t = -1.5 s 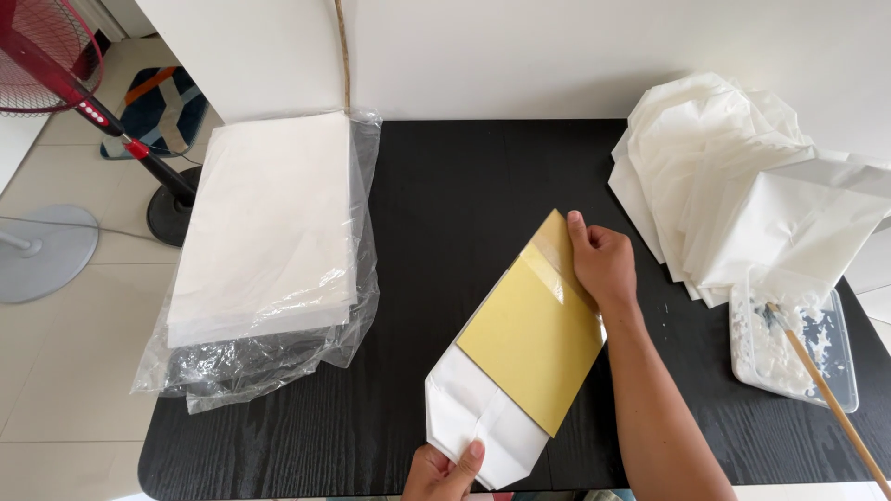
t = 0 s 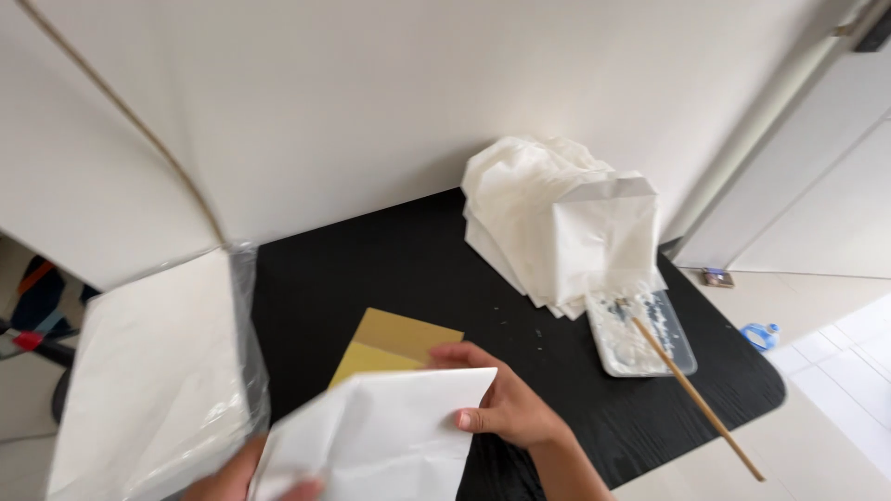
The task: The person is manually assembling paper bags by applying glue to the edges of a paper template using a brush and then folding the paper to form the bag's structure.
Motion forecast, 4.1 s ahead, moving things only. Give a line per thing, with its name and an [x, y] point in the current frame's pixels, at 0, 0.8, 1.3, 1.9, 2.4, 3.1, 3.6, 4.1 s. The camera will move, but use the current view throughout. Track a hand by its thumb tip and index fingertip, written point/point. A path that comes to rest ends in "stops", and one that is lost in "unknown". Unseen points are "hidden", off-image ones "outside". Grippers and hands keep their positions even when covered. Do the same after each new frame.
white folded paper bag: [379, 434] [641, 185] [612, 196] [601, 232] stops
yellow cardboard bag template: [394, 351] [394, 351] [394, 351] [394, 351] [394, 351] [398, 415] [387, 435] [392, 407]
right hand: [456, 408]/[434, 355] [684, 261]/[690, 242] [683, 268]/[668, 272] [677, 323]/[676, 333] [683, 330]/[679, 340] [462, 468]/[466, 431] [458, 456]/[478, 409] [389, 405]/[397, 357]

